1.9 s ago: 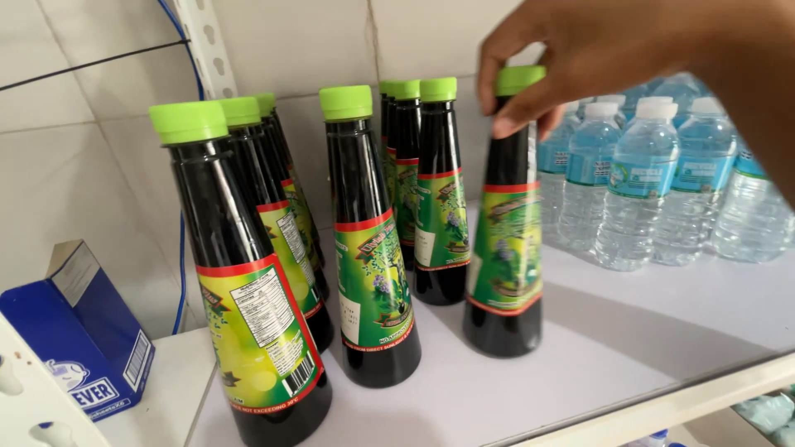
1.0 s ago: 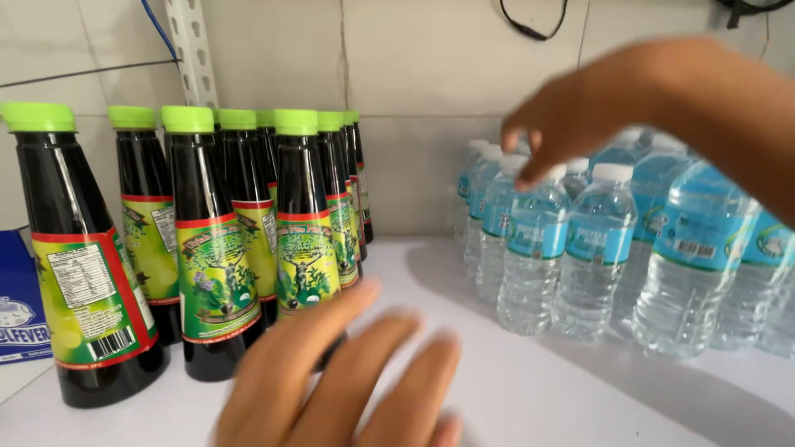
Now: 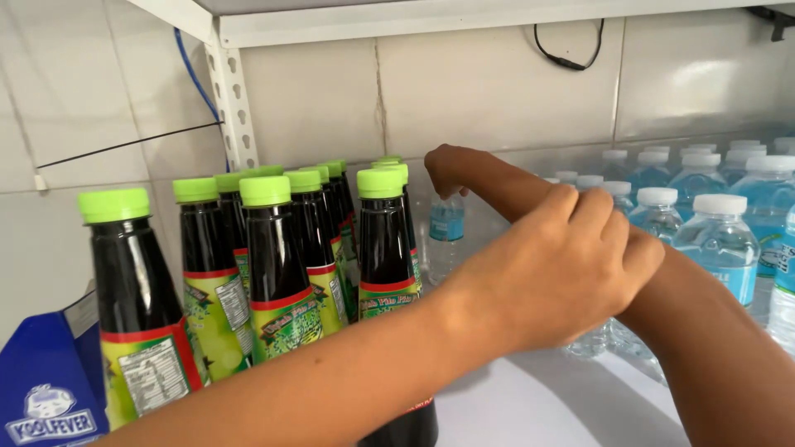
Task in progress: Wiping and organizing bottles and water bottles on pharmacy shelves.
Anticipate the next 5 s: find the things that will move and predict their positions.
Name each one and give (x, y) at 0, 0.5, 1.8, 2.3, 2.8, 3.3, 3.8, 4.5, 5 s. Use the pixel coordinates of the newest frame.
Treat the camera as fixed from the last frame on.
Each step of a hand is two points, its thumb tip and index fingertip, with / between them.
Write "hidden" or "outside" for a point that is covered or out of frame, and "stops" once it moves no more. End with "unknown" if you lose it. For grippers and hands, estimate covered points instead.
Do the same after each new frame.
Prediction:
small water bottle with blue label: (570, 269) (570, 269) (570, 269) (570, 269) (570, 269) (532, 271) (467, 276) stops
small water bottle with blue label: hidden hidden hidden hidden hidden hidden (535, 245) (545, 249) (535, 311)
left hand: (597, 256)/(601, 233) (535, 268)/(509, 233) (482, 194)/(480, 171) (480, 210)/(456, 175) (482, 216)/(454, 168) (493, 206)/(456, 169) (497, 207)/(458, 163) (497, 205)/(460, 165) (494, 191)/(455, 156)
right hand: (444, 198)/(450, 188) (555, 199)/(600, 176) (438, 175)/(436, 181) (452, 152)/(428, 155) (593, 199)/(602, 164) (526, 232)/(522, 210) (483, 215)/(474, 205) (551, 226)/(544, 213) (526, 257)/(513, 234)

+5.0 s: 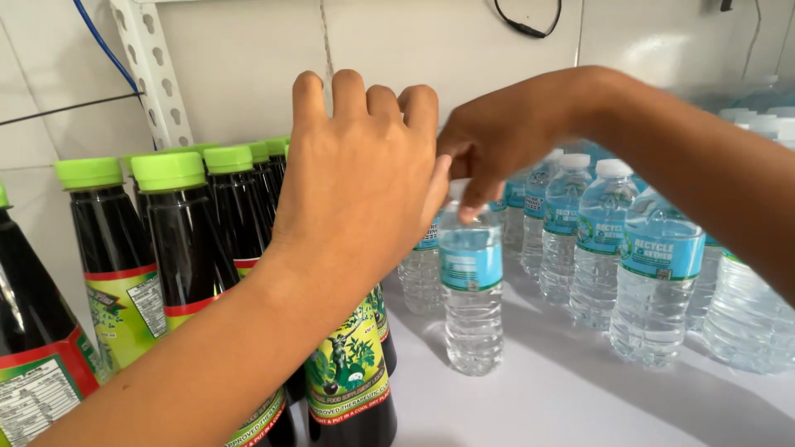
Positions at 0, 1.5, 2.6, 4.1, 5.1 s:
small water bottle with blue label: (472, 276) (419, 262) hidden hidden hidden
small water bottle with blue label: hidden (485, 210) (441, 291) (424, 291) (424, 291)
small water bottle with blue label: hidden hidden hidden (481, 210) (449, 209)
left hand: (434, 157)/(391, 120) (421, 259)/(424, 208) (452, 163)/(412, 105) (487, 161)/(452, 113) (455, 176)/(417, 135)
right hand: (472, 225)/(461, 203) (477, 173)/(482, 158) (466, 198)/(433, 165) (460, 156)/(461, 142) (434, 161)/(433, 152)

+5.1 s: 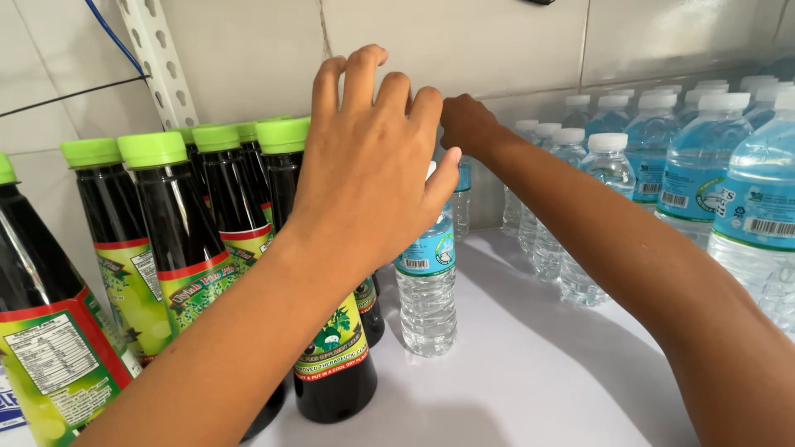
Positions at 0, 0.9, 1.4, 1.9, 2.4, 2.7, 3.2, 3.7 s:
small water bottle with blue label: (595, 221) (613, 223) (466, 202) (453, 196) stops
small water bottle with blue label: (558, 205) (558, 205) (558, 205) (558, 205) (558, 205) (558, 205) (541, 210) (472, 209)
left hand: (453, 154)/(415, 113) (466, 157)/(427, 115) (446, 194)/(408, 159) (449, 197)/(414, 160) stops
right hand: (444, 140)/(444, 131) (578, 170)/(606, 146) (458, 160)/(482, 152) (449, 154)/(482, 156) (445, 152)/(479, 155) (454, 138)/(490, 127) (533, 165)/(536, 150) (468, 166)/(471, 154)

